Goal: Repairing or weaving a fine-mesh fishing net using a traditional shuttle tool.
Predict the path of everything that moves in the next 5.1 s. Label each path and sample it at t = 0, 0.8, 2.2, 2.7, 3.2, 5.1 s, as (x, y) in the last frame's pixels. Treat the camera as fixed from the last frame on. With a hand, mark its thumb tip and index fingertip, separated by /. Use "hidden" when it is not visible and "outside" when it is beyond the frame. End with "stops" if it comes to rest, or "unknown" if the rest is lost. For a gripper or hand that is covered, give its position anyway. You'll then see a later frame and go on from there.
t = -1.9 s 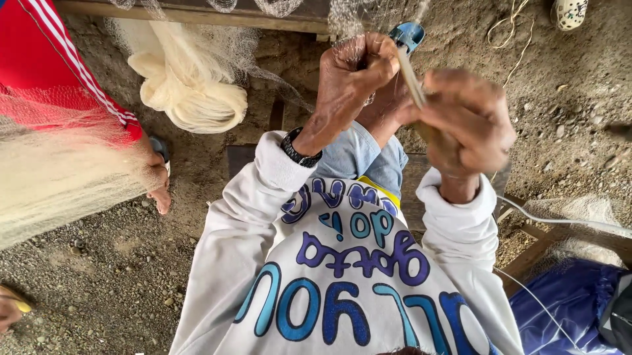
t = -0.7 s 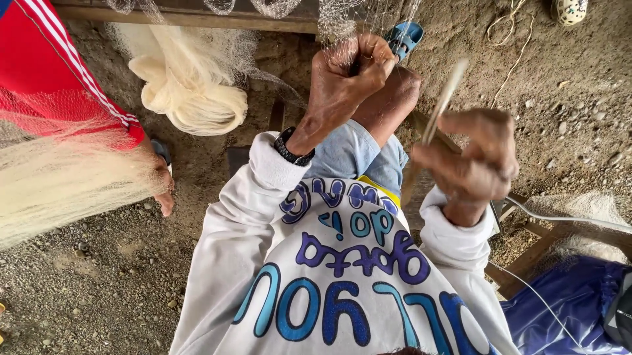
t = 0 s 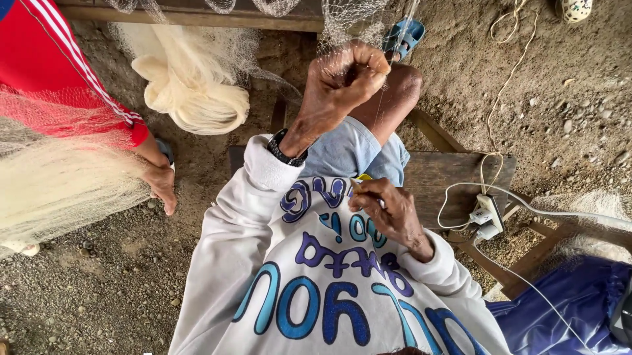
long netting shuttle with thread: (363, 192) (422, 130) hidden (515, 160) (420, 85) hidden
fine-mesh white fishing net: (355, 28) (352, 36) (353, 40) (339, 33) (343, 37) (371, 43)
left hand: (383, 70)/(384, 80) (367, 61)/(384, 62) (376, 90)/(381, 77) (345, 68)/(364, 57) (359, 69)/(373, 56) (415, 86)/(375, 100)
right hand: (361, 198)/(360, 194) (433, 142)/(425, 139) unknown

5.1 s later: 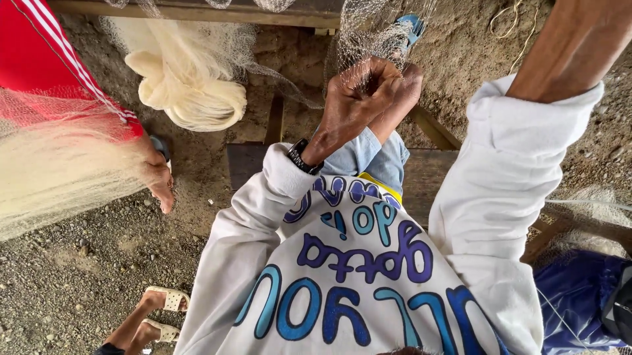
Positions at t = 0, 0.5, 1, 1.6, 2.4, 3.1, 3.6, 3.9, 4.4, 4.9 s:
long netting shuttle with thread: hidden hidden hidden (416, 64) (430, 119) (442, 166) (509, 102) (469, 49) (478, 65) (479, 191)
fine-mesh white fishing net: (373, 35) (368, 32) (358, 31) (356, 28) (357, 36) (340, 38) (348, 40) (349, 38) (348, 40) (339, 31)
left hand: (418, 81)/(377, 96) (366, 68)/(358, 67) (385, 66)/(393, 62) (385, 67)/(394, 67) (370, 53)/(380, 54) (352, 67)/(357, 79) (368, 63)/(372, 62) (388, 57)/(367, 66) (375, 79)/(376, 79) (352, 73)/(367, 71)

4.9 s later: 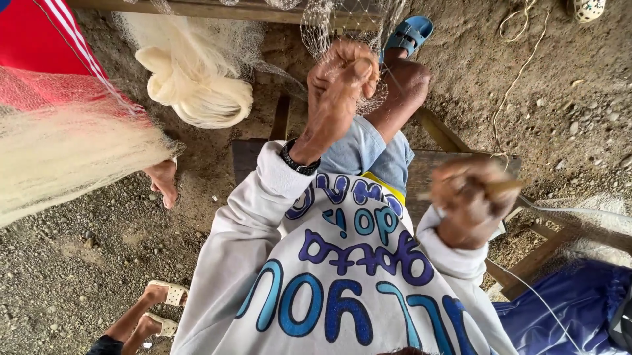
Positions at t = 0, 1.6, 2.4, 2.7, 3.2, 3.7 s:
long netting shuttle with thread: (484, 190) hidden (427, 75) (428, 47) (425, 48) (425, 64)
fine-mesh white fishing net: (346, 28) (370, 29) (379, 30) (381, 30) stops
left hand: (358, 70)/(373, 68) (387, 75)/(392, 74) (391, 64)/(393, 82) (398, 73)/(404, 83) (406, 75)/(409, 81) (413, 79)/(419, 85)
right hand: (470, 178)/(452, 178) (395, 189)/(375, 186) (431, 71)/(432, 65) (426, 80)/(429, 59) (376, 118)/(422, 65) (424, 92)/(428, 92)

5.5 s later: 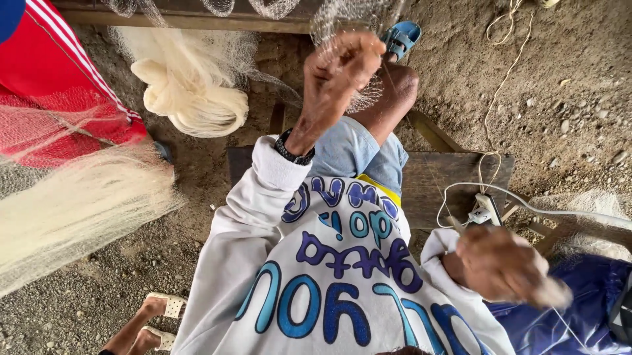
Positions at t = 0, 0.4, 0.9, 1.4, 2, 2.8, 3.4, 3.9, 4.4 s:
long netting shuttle with thread: (499, 258) (460, 159) (451, 137) (451, 139) (456, 22) (379, 44) (527, 222) (430, 217) (422, 206)
fine-mesh white fishing net: (354, 25) (311, 24) (313, 16) (311, 21) (316, 17) (323, 18) (330, 21) (349, 29) (358, 32)
left hand: (368, 58)/(377, 56) (323, 48)/(338, 33) (325, 45)/(342, 37) (321, 46)/(339, 34) (323, 49)/(338, 45) (329, 49)/(343, 41) (332, 54)/(347, 52) (350, 73)/(363, 71) (328, 79)/(364, 80)
right hand: (555, 287)/(501, 283) (456, 152)/(451, 144) (453, 133)/(447, 132) (456, 142)/(453, 137) (444, 13)/(435, 16) (371, 51)/(369, 62) (528, 258)/(564, 286) (430, 211)/(423, 216) (430, 204)/(417, 193)

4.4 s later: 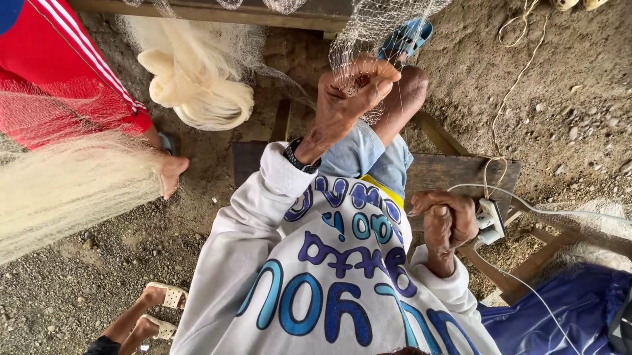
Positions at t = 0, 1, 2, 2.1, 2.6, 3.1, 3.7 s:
long netting shuttle with thread: (433, 211) hidden (422, 76) (423, 76) (420, 83) (491, 51) (432, 102)
left hand: (341, 76)/(377, 79) (397, 87)/(388, 75) (363, 71)/(371, 76) (377, 75)/(378, 74) (386, 77)/(395, 67) (379, 69)/(369, 80) (379, 70)/(380, 54)
right hand: (441, 210)/(427, 197) (308, 265)/(284, 259) (432, 72)/(427, 70) (431, 76)/(428, 70) (427, 93)/(428, 98) (439, 71)/(437, 62) (402, 138)/(411, 129)

